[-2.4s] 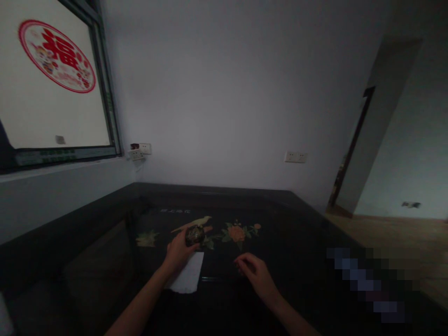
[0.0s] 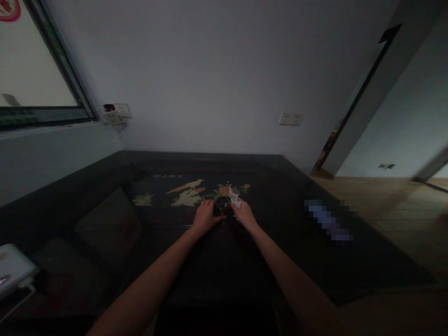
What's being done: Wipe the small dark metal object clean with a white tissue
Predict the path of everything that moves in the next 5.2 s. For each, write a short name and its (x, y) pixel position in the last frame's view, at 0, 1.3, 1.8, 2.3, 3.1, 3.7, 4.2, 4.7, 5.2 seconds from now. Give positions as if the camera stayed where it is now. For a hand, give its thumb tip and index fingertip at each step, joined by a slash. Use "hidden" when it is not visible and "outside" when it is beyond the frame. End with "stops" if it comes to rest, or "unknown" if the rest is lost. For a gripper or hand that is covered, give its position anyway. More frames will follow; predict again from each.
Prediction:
small dark shiny round container: (223, 207) (214, 200) (215, 203) (219, 199) stops
white tissue: (234, 198) (241, 194) (229, 198) (221, 213) (230, 198) (228, 196) (226, 206) (229, 200) (225, 208)
left hand: (224, 217)/(217, 202) (206, 197)/(213, 195) (210, 198)/(215, 196) (214, 198)/(217, 194) stops
right hand: (232, 204)/(229, 199) (242, 195)/(241, 188) (236, 202)/(226, 192) (226, 212)/(215, 205) (230, 199)/(229, 198) (231, 202)/(223, 193) (219, 214)/(215, 206) (236, 204)/(226, 194) (223, 215)/(215, 205)

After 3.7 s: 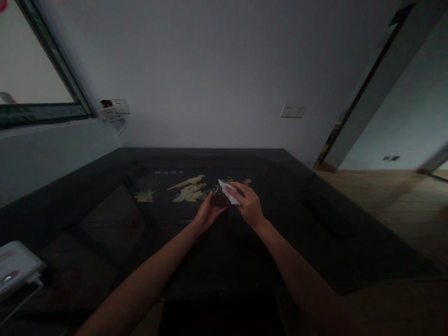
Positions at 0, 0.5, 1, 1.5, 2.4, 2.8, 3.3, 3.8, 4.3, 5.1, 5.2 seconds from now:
white tissue: (229, 191) (227, 201) (230, 195) (227, 203) (228, 202) (224, 203) (225, 209) (220, 209) (229, 207) (221, 207) (222, 205)
right hand: (232, 197)/(225, 188) (221, 209)/(217, 201) (238, 199)/(228, 190) (225, 210)/(217, 200) (224, 208)/(218, 203) (220, 210)/(215, 205) (225, 210)/(218, 204) (217, 212)/(213, 199) (225, 211)/(219, 203) (216, 213)/(212, 201) (217, 213)/(212, 203)

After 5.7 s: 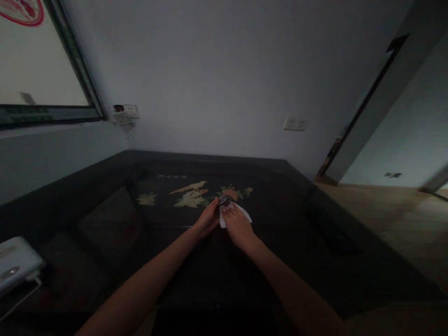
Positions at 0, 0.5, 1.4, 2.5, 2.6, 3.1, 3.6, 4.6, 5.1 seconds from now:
right hand: (226, 219)/(221, 211) (218, 218)/(214, 209) (226, 222)/(222, 212) (226, 220)/(220, 212) (227, 220)/(222, 212) (218, 222)/(215, 213) (225, 223)/(216, 212) (219, 219)/(216, 207) (228, 220)/(218, 213)

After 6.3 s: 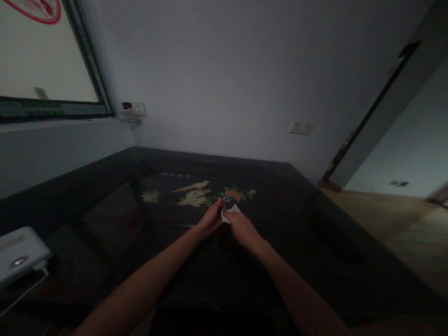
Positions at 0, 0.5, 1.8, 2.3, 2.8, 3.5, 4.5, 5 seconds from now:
right hand: (231, 221)/(220, 213) (231, 222)/(221, 213) (231, 220)/(225, 211) (227, 218)/(222, 204) (229, 220)/(225, 204) (228, 217)/(224, 212) stops

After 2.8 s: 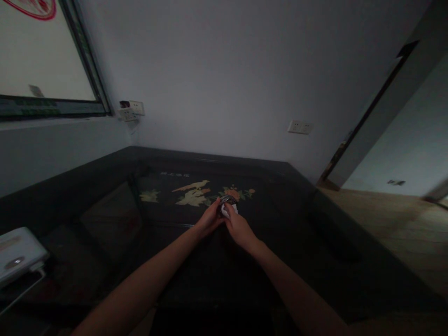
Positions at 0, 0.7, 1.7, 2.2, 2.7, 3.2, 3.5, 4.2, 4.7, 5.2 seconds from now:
right hand: (228, 220)/(224, 204) (227, 217)/(223, 211) (230, 218)/(220, 211) (228, 218)/(223, 211) (228, 220)/(224, 212) (225, 216)/(220, 209) (231, 219)/(221, 215) (225, 216)/(221, 207) (228, 219)/(221, 212) (227, 220)/(220, 215)

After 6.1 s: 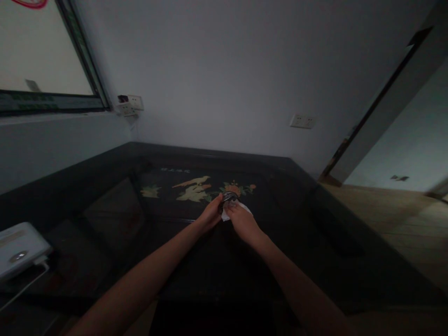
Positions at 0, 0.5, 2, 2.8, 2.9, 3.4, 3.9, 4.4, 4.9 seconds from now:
white tissue: (233, 210) (229, 208) (228, 210) (228, 208) (227, 209) (234, 212) (227, 208) (235, 202) (242, 203)
left hand: (223, 196)/(230, 197) (221, 195)/(228, 197) (222, 195)/(233, 196) (222, 195)/(232, 196) (222, 195)/(232, 196) (222, 195)/(232, 195) (221, 194)/(230, 196) (224, 197)/(228, 194) (231, 209)/(228, 188)
right hand: (232, 214)/(222, 208) (230, 212)/(221, 207) (230, 215)/(222, 207) (231, 216)/(221, 210) (230, 215)/(221, 209) (227, 216)/(225, 204) (224, 216)/(219, 208) (230, 203)/(229, 196) (238, 196)/(238, 193)

